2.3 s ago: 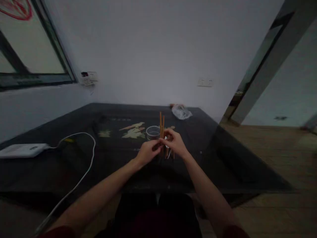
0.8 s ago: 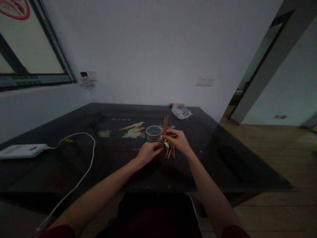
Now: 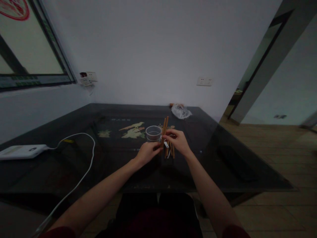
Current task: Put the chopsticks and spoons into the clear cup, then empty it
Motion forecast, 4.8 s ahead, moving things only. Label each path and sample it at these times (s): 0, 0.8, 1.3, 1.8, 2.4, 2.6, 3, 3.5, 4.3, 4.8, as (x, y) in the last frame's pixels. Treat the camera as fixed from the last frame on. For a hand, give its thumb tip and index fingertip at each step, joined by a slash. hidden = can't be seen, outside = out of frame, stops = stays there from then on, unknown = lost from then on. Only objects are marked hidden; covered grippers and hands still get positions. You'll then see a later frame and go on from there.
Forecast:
wooden chopsticks: (164, 134) (165, 134) (165, 135) (166, 134) (172, 106) (161, 111) (155, 122) stops
left hand: (162, 149)/(163, 148) (162, 149)/(163, 146) (155, 139)/(146, 124) (157, 146)/(152, 133) stops
right hand: (162, 136)/(164, 137) (162, 136)/(163, 136) (163, 135)/(164, 135) (165, 135)/(165, 134) (171, 106)/(170, 106) (159, 108)/(161, 110) (154, 120)/(154, 119) (152, 123)/(153, 123) (153, 123)/(154, 123) (154, 121)/(155, 124)

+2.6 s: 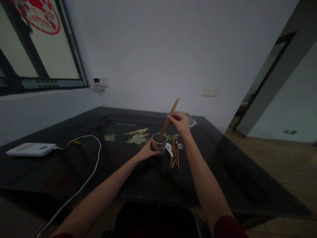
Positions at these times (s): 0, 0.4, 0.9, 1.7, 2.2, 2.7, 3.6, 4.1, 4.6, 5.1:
wooden chopsticks: (168, 119) (162, 129) stops
right hand: (167, 116)/(169, 118) (160, 127)/(161, 126) (158, 130)/(159, 130) (159, 130)/(160, 130) stops

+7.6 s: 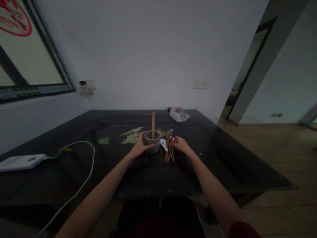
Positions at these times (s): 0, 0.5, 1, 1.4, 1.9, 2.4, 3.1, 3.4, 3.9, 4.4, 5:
wooden chopsticks: (172, 148) (172, 148) (172, 148) (173, 148) (175, 143) (175, 147) (170, 138) stops
two metal spoons: (170, 145) (170, 145) (170, 145) (170, 145) (170, 145) (170, 145) (170, 145) (170, 145) (173, 145) (174, 145) (178, 145)
left hand: (154, 146)/(148, 132) (145, 134)/(141, 127) (155, 150)/(159, 149) (169, 161)/(171, 161) (173, 152)/(172, 153) (170, 152)/(170, 155) (170, 147)/(170, 151) stops
right hand: (172, 144)/(173, 143) (170, 146)/(173, 144) (171, 147)/(172, 144) (171, 148)/(172, 145) (172, 148)/(172, 145) (173, 146)/(173, 144) (168, 139)/(172, 137) (171, 136)/(171, 137) (170, 145)/(170, 145) (175, 145)/(174, 145) (174, 143)/(174, 143)

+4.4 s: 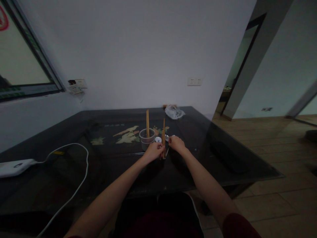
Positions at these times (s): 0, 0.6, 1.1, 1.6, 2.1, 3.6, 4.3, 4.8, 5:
wooden chopsticks: (164, 138) (164, 137) (164, 137) (164, 137) (163, 136) (164, 133) (159, 133) (154, 137) (154, 137)
left hand: (165, 147)/(165, 151) (165, 147)/(165, 151) (165, 147)/(164, 152) (164, 147)/(164, 151) (164, 145)/(164, 150) (165, 145)/(165, 149) (155, 131)/(154, 132) stops
right hand: (170, 143)/(169, 143) (169, 140)/(169, 141) (165, 142)/(166, 140) (168, 140)/(167, 138) (167, 135)/(167, 129) (163, 136)/(164, 137) (158, 140)/(159, 140) (153, 143)/(156, 144) (153, 144)/(155, 144)

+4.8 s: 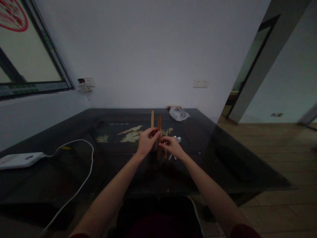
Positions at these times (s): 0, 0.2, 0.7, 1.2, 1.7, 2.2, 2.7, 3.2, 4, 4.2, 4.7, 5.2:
wooden chopsticks: (159, 138) (159, 138) (158, 138) (159, 138) (156, 135) (138, 110) (146, 120) (149, 125) stops
left hand: (160, 132)/(160, 131) (161, 133)/(160, 132) (160, 133)/(159, 133) (161, 134)/(159, 134) (156, 130)/(155, 129) (136, 105)/(136, 105) (148, 116)/(146, 116) (150, 120)/(149, 122) (150, 122)/(150, 123) stops
right hand: (158, 144)/(160, 145) (158, 144)/(159, 145) (157, 145)/(159, 146) (157, 145)/(159, 146) (159, 142)/(158, 142) (158, 143)/(160, 132) (153, 147)/(156, 131) (150, 146)/(153, 130) stops

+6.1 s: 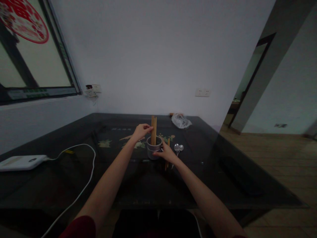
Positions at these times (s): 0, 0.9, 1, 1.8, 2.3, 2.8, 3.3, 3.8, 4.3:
left hand: (153, 128)/(152, 130) (143, 131)/(144, 138) (145, 133)/(147, 140) (167, 165)/(168, 167) (166, 167)/(165, 164) (168, 167)/(166, 163) (169, 167)/(169, 161) stops
right hand: (153, 154)/(156, 138) (164, 150)/(165, 138) (167, 146)/(166, 139) (169, 150)/(170, 149) (169, 150)/(169, 148) (170, 149)/(169, 147) (170, 148)/(170, 146) (170, 149)/(171, 145) (171, 149)/(172, 144)

